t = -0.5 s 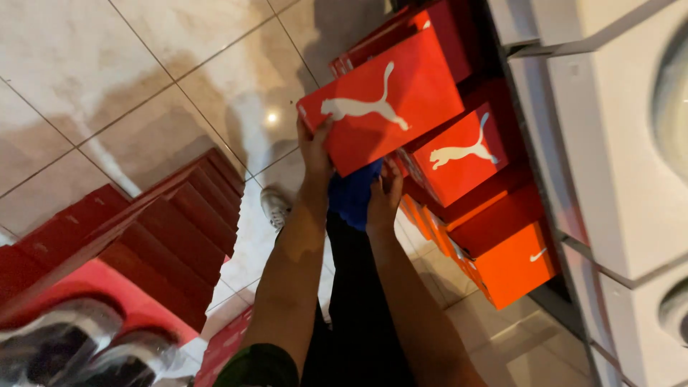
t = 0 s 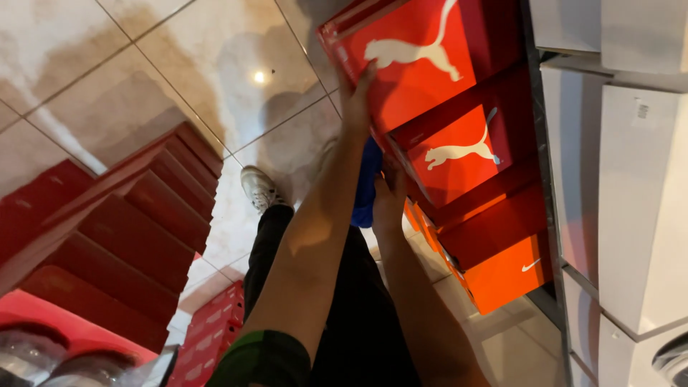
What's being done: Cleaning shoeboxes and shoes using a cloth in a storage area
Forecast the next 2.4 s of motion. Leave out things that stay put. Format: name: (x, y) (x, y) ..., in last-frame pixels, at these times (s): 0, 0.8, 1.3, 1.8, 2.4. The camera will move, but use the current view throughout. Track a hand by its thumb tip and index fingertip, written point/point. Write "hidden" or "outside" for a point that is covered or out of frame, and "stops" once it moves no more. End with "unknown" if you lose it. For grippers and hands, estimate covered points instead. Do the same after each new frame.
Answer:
red Puma shoebox: (412, 59) (308, 197) hidden hidden hidden
blue cloth: (367, 183) (283, 303) outside outside hidden
black plastic-wrapped shoe: (26, 354) (26, 354) outside outside outside
left hand: (372, 69)/(341, 44) outside outside outside outside
right hand: (377, 179)/(382, 156) (245, 250)/(237, 236) outside unknown

